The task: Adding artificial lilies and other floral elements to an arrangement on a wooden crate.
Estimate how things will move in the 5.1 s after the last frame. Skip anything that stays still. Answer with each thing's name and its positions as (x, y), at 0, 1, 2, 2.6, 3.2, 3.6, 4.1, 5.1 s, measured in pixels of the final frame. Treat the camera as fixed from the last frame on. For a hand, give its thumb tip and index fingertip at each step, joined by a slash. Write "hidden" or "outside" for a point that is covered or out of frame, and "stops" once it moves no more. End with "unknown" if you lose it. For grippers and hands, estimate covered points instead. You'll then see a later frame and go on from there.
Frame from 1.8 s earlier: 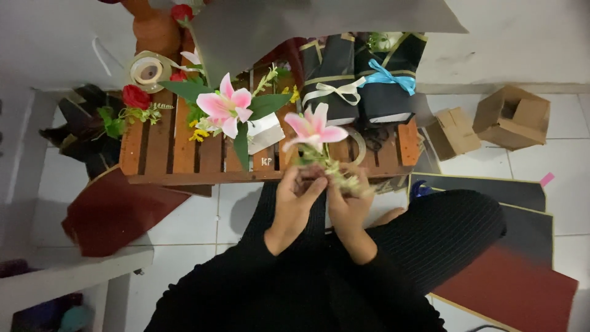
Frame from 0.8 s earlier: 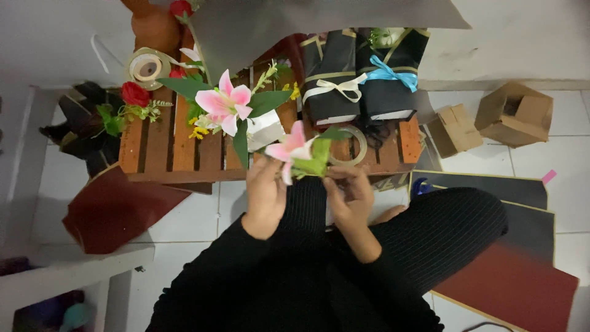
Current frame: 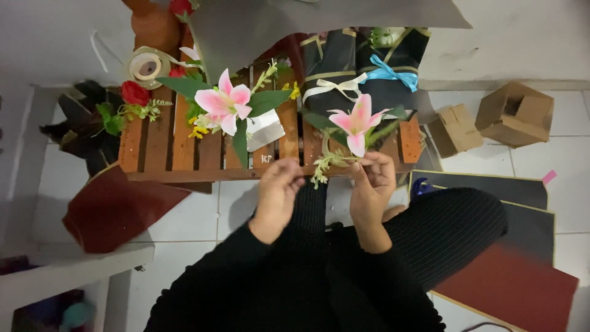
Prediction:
pink artificial lily stem: (357, 126) (337, 137) (308, 152) (298, 150) (364, 73) (330, 26) (336, 41) (297, 55)
pink artificial lily stem: (225, 102) (225, 102) (225, 102) (225, 102) (213, 81) (227, 32) (246, 121) (237, 122)
left hand: (297, 163)/(297, 160) (321, 179)/(320, 176) (320, 178)/(316, 161) (295, 164)/(297, 152) (252, 127)/(241, 125) (255, 106)/(252, 96) (245, 128)/(243, 119) (244, 128)/(240, 108)
right hand: (354, 161)/(367, 157) (339, 166)/(348, 165) (324, 179)/(331, 176) (320, 175)/(321, 170) (318, 129)/(315, 123) (288, 91)/(293, 90) (298, 102)/(302, 104) (271, 110)/(268, 101)

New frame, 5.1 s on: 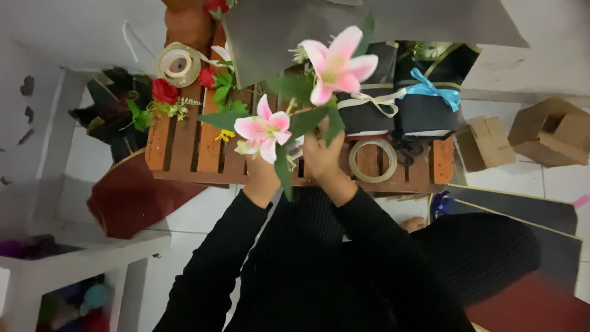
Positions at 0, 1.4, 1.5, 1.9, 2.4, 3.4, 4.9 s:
pink artificial lily stem: (336, 66) (353, 80) (356, 67) (360, 68) (342, 88) (317, 91) (342, 139)
pink artificial lily stem: (265, 129) (271, 125) (271, 128) (264, 120) (271, 125) (269, 126) (312, 98)
left hand: (272, 137)/(269, 115) (297, 140)/(284, 114) (294, 142)/(283, 119) (290, 133)/(271, 103) (287, 144)/(290, 134) (289, 136)/(285, 120) (309, 156)/(303, 153)
right hand: (303, 123)/(301, 112) (313, 118)/(308, 118) (315, 115)/(312, 114) (313, 115)/(308, 120) (320, 135)/(316, 123) (301, 122)/(306, 124) (312, 157)/(318, 151)

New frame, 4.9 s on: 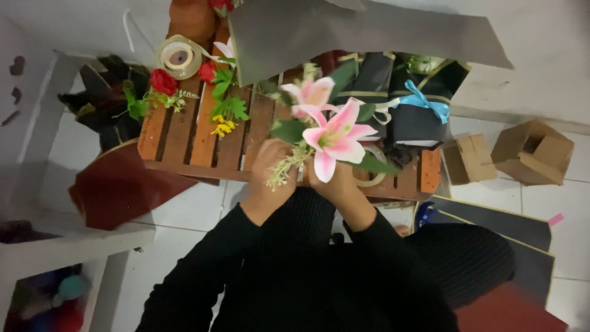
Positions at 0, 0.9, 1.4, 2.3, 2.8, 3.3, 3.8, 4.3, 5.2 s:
pink artificial lily stem: (335, 138) (302, 136) (307, 136) (291, 156) (309, 135) (304, 164) (301, 154) (312, 176) (289, 175)
pink artificial lily stem: (309, 96) (298, 99) (285, 106) (277, 109) (284, 101) (278, 110) (280, 110) (285, 114) (274, 124)
left hand: (303, 152)/(297, 148) (290, 168)/(293, 159) (298, 157)/(297, 153) (268, 143)/(269, 112) (289, 159)/(289, 137) (292, 124)/(338, 113) (307, 107)/(272, 108) (301, 149)/(310, 169) (301, 161)/(311, 185)
right hand: (305, 155)/(311, 149) (284, 154)/(301, 155) (293, 155)/(302, 141) (297, 163)/(291, 157) (311, 163)/(305, 148) (300, 135)/(317, 147) (296, 170)/(302, 165) (304, 153)/(304, 172) (292, 170)/(295, 149)

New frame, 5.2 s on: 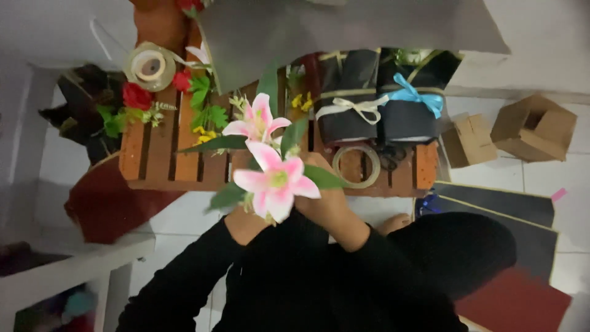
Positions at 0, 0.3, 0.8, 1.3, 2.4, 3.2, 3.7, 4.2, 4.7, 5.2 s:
pink artificial lily stem: (277, 179) (290, 166) (290, 173) (291, 173) (311, 177) (309, 172) (312, 186) (346, 105) (344, 95) (326, 120)
pink artificial lily stem: (257, 123) (257, 116) (261, 121) (268, 116) (266, 125) (265, 117) (272, 120) (277, 97) (278, 142) (272, 161)
white foam block: hidden hidden hidden hidden hidden hidden hidden (290, 163) (307, 169) (299, 177)
left hand: (291, 159)/(302, 186) (284, 161)/(288, 150) (275, 155)/(312, 164) (313, 174)/(310, 153) (270, 167)/(283, 150) (269, 165)/(278, 140) (285, 183)/(271, 157) (307, 175)/(301, 162) (315, 167)/(300, 120) (309, 172)/(310, 131)
right hand: (280, 172)/(282, 150) (283, 177)/(285, 154) (290, 180)/(295, 159) (291, 177)/(296, 165) (300, 174)/(314, 178) (282, 172)/(317, 175) (292, 183)/(314, 170) (313, 146)/(315, 141) (313, 144)/(323, 141) (290, 160)/(302, 130)

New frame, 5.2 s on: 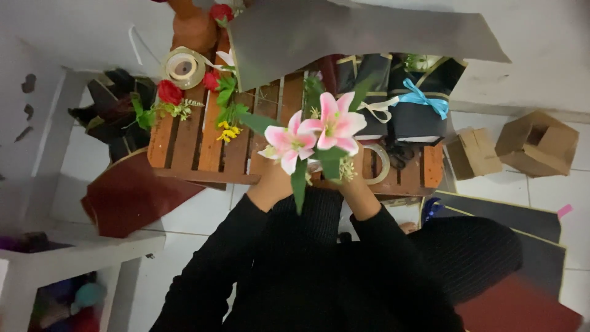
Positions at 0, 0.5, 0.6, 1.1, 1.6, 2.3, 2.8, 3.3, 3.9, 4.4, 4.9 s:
pink artificial lily stem: (335, 123) (352, 119) (351, 126) (350, 122) (346, 122) (351, 115) (348, 118) (348, 120) (342, 115) (348, 116) (349, 110)
pink artificial lily stem: (291, 142) (295, 145) (292, 153) (310, 165) stops
white foam block: (312, 166) (317, 169) (314, 174) (327, 169) stops
left hand: (317, 174)/(320, 136) (268, 129)/(291, 105) (257, 88)/(289, 69) (334, 122)/(318, 113) (333, 122)/(331, 120) (348, 125)/(331, 107) (332, 129)/(330, 112) (336, 128)/(333, 115) (323, 106)/(318, 109) (332, 98)/(325, 85) (325, 116)/(319, 104)
right hand: (303, 155)/(314, 127) (333, 145)/(331, 136) (333, 142)/(334, 124) (363, 150)/(362, 119) (361, 119)/(357, 111) (352, 129)/(353, 102) (363, 115)/(360, 122) (377, 112)/(383, 105) (373, 113)/(376, 124) (370, 115)/(388, 94) (349, 156)/(341, 121)

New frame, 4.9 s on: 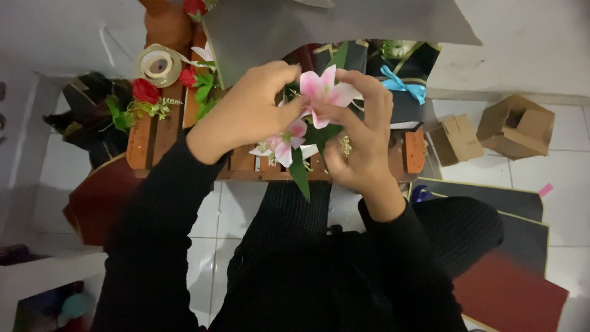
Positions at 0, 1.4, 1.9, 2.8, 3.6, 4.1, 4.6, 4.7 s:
pink artificial lily stem: (324, 96) (324, 102) (320, 103) (324, 113) (326, 119) (324, 115) (332, 109) (333, 107)
left hand: (301, 103)/(295, 91) (309, 96)/(309, 109) (307, 99)/(309, 107) (311, 114)/(317, 117) (315, 114)/(316, 116) (309, 91)/(309, 114) (286, 103)/(281, 85) (273, 100)/(270, 80)
right hand: (326, 142)/(316, 107) (342, 115)/(371, 97) (348, 114)/(353, 101) (333, 108)/(340, 106) (343, 103)/(334, 117) (331, 106)/(331, 118) (339, 101)/(333, 120) (343, 100)/(335, 119)

